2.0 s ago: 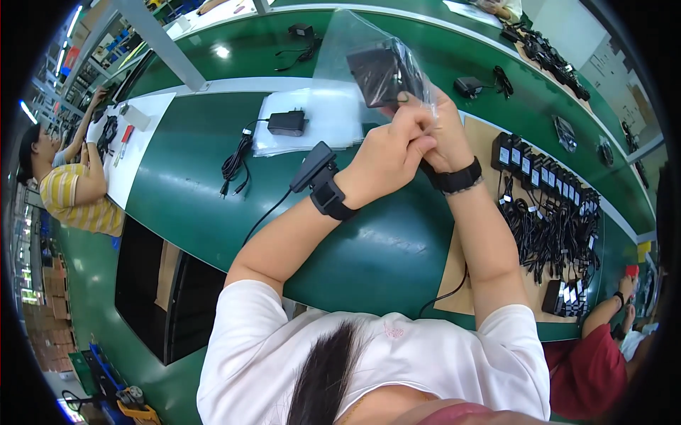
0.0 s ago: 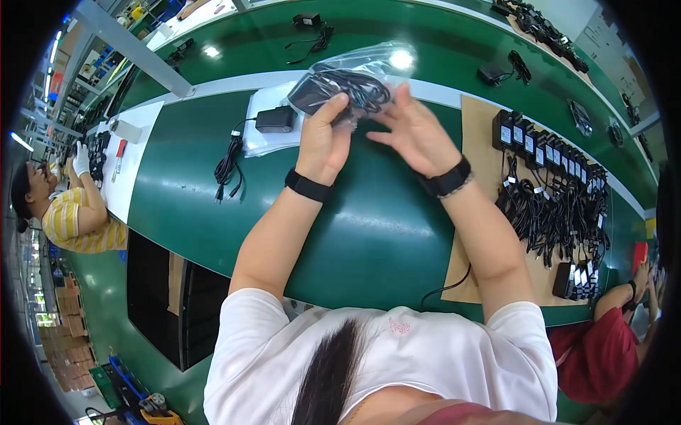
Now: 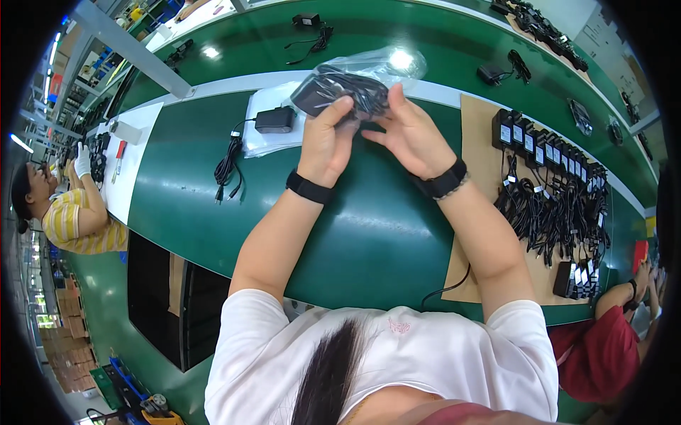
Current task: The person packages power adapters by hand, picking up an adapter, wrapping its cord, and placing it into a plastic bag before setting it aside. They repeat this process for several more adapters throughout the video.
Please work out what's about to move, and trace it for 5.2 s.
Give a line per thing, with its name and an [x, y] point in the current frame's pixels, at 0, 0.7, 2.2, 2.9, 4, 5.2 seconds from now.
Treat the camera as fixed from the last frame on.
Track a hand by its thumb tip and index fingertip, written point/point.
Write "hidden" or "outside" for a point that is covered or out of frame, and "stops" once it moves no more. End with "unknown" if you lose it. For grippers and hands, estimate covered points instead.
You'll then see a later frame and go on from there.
black power adapter with cord: [336, 92] [337, 104] [366, 104] [373, 114] [501, 63] [501, 63]
clear plastic bag: [360, 82] [366, 90] [370, 82] [377, 99] [500, 62] [500, 62]
black power adapter with cord: [309, 22] [309, 22] [309, 22] [309, 22] [309, 22] [331, 86]
left hand: [350, 100]/[344, 85] [353, 101]/[349, 88] [340, 89]/[347, 105] [358, 90]/[367, 91] [399, 140]/[398, 127] [358, 106]/[345, 75]
right hand: [402, 83]/[382, 84] [410, 85]/[397, 80] [423, 90]/[419, 51] [392, 100]/[378, 89] [393, 27]/[401, 23] [415, 112]/[407, 94]

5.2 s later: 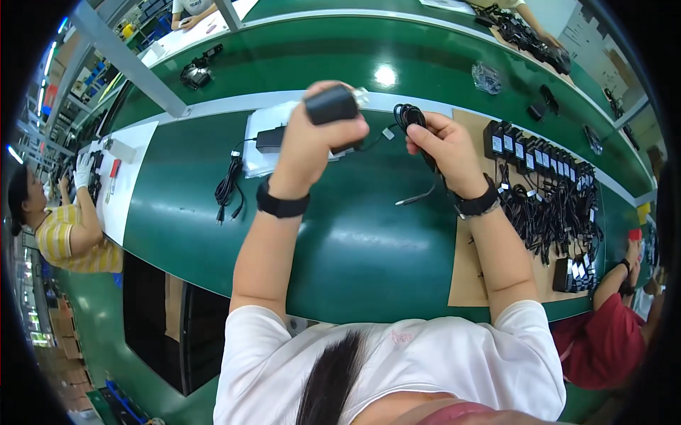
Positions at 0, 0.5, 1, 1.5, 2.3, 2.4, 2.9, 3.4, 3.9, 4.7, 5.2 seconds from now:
black power adapter with cord: [334, 105] [377, 126] [367, 126] [375, 161] [370, 129] [376, 135] [387, 133] [440, 92] [473, 79] [438, 90] [414, 109]
clear plastic bag: hidden hidden hidden hidden hidden hidden hidden hidden [331, 138] [325, 117] [387, 128]
left hand: [362, 124]/[348, 94] [408, 143]/[387, 118] [397, 135]/[377, 107] [390, 147]/[389, 116] [396, 137]/[380, 110] [399, 143]/[384, 111] [411, 146]/[392, 115] [351, 111]/[330, 101] [331, 127]/[323, 125] [336, 115]/[328, 122] [380, 149]/[369, 153]
right hand: [413, 128]/[404, 111] [406, 133]/[402, 110] [393, 156]/[394, 109] [391, 150]/[380, 161] [412, 154]/[393, 130] [415, 152]/[398, 128] [422, 143]/[410, 118] [452, 101]/[450, 85] [494, 90]/[486, 72] [459, 95]/[439, 100] [428, 110]/[419, 105]

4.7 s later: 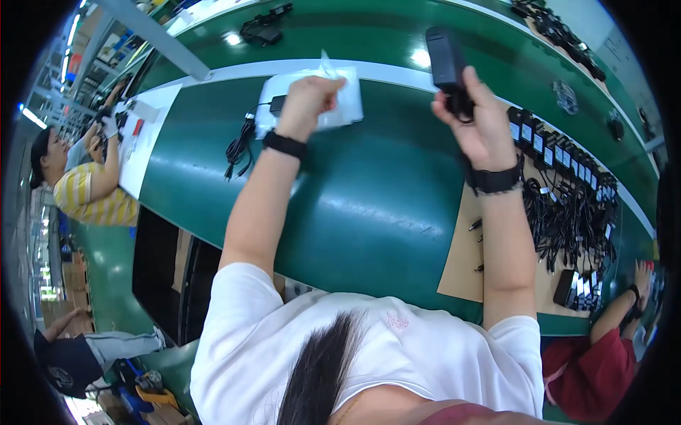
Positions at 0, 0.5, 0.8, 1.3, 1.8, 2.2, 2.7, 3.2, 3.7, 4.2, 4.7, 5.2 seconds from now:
black power adapter with cord: [448, 64] [425, 83] [401, 103] [415, 107] [383, 90] [378, 65] [394, 81] [370, 83] [363, 89] [361, 96] [351, 90] [353, 91]
clear plastic bag: [334, 85] [395, 100] [389, 121] [389, 77] [367, 77] [361, 55] [400, 74] [385, 96] [386, 99] [384, 106] [371, 96] [375, 96]
left hand: [345, 84]/[337, 90] [387, 120]/[375, 124] [376, 99]/[375, 101] [399, 118]/[394, 115] [408, 122]/[412, 119] [417, 113]/[422, 114] [377, 50]/[349, 20] [349, 88]/[380, 84] [378, 98]/[387, 88] [375, 105]/[379, 97] [363, 99]/[365, 91] [370, 105]/[367, 89]
right hand: [469, 70]/[448, 74] [438, 84]/[431, 79] [415, 114]/[421, 87] [414, 108]/[415, 100] [405, 91]/[405, 85] [395, 81]/[402, 49] [391, 89]/[394, 59] [381, 91]/[400, 64] [386, 95]/[386, 70] [387, 104]/[377, 84] [402, 95]/[402, 81] [401, 96]/[398, 89]

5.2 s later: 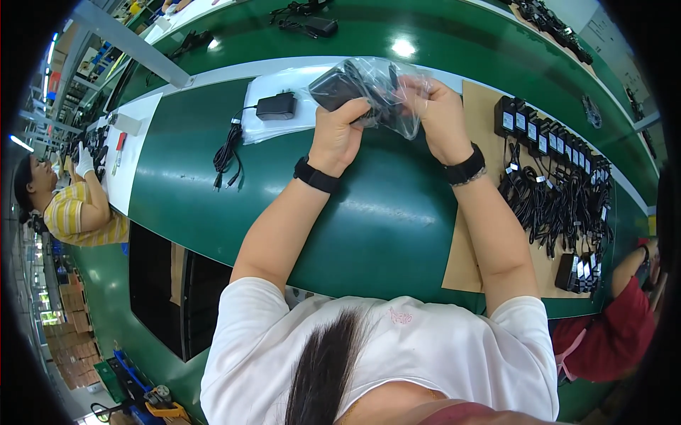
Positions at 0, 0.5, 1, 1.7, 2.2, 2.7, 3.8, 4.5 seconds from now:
black power adapter with cord: [349, 89] [355, 93] [355, 88] [348, 88] [350, 88] [335, 78] [381, 110] [388, 106]
clear plastic bag: [372, 95] [373, 99] [374, 94] [367, 93] [372, 89] [367, 62] [380, 95] [383, 89]
left hand: [367, 104]/[364, 87] [361, 100]/[361, 88] [369, 97]/[367, 80] [358, 96]/[360, 80] [360, 96]/[358, 80] [358, 83]/[355, 69] [379, 88]/[381, 91] [375, 83]/[366, 89]
right hand: [399, 94]/[395, 86] [396, 104]/[379, 89] [401, 89]/[399, 73] [383, 105]/[379, 96] [400, 87]/[395, 77] [426, 74]/[404, 57] [386, 96]/[390, 96] [402, 75]/[393, 85]

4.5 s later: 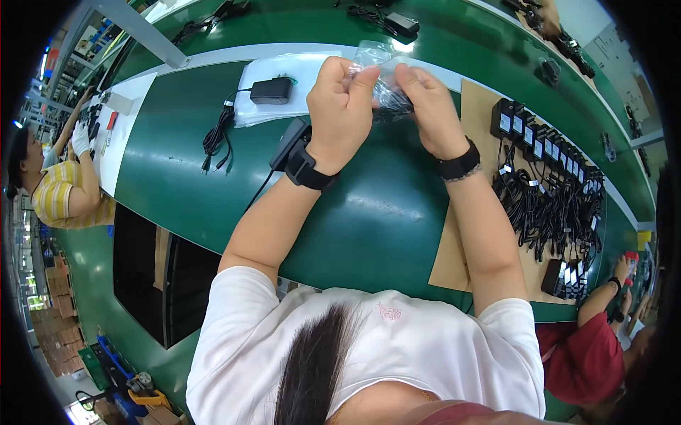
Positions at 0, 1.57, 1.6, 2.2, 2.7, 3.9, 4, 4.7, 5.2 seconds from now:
black power adapter with cord: [385, 96] [511, 55] stops
clear plastic bag: [381, 78] [511, 54] stops
black power adapter with cord: outside outside outside outside [343, 77] [379, 88] [379, 90] [340, 69] [365, 95]
left hand: [374, 72]/[363, 77] [397, 131]/[396, 121] [398, 131]/[397, 126] [402, 135]/[400, 131] [343, 47]/[365, 56] [405, 110]/[387, 69] [403, 110]/[387, 68] [375, 82]/[347, 47] [400, 108]/[371, 67]
right hand: [401, 66]/[391, 77] [488, 39]/[486, 37] [484, 41]/[484, 39] outside [441, 114]/[405, 80] [403, 121]/[403, 64] [404, 124]/[400, 64] [406, 100]/[404, 86] [414, 96]/[398, 91]

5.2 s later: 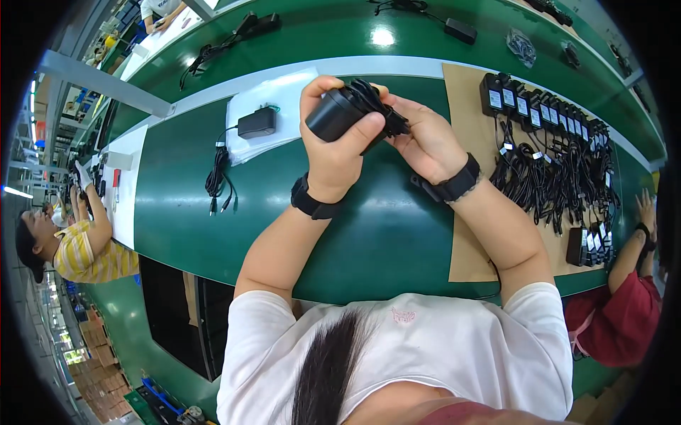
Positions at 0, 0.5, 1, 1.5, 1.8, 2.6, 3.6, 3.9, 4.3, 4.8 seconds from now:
black power adapter with cord: [340, 113] [323, 96] [351, 102] [356, 86] [392, 62] [495, 21] [391, 71] [401, 60] [416, 59] [368, 115]
clear plastic bag: hidden hidden hidden hidden hidden [311, 92] [356, 109] [351, 101] [381, 111] [306, 72]
left hand: [377, 118]/[339, 83] [354, 97]/[316, 68] [377, 107]/[335, 76] [372, 95]/[337, 67] [364, 79]/[362, 49] [313, 90]/[303, 92] [381, 121]/[367, 124] [376, 121]/[356, 126] [385, 116]/[364, 120] [358, 92]/[354, 98]
right hand: [394, 97]/[377, 95] [395, 91]/[382, 82] [394, 96]/[376, 85] [370, 117]/[377, 71] [399, 77]/[409, 41] [528, 36]/[529, 13] [406, 70]/[392, 70] [419, 63]/[400, 63] [421, 64]/[417, 51] [372, 130]/[359, 109]

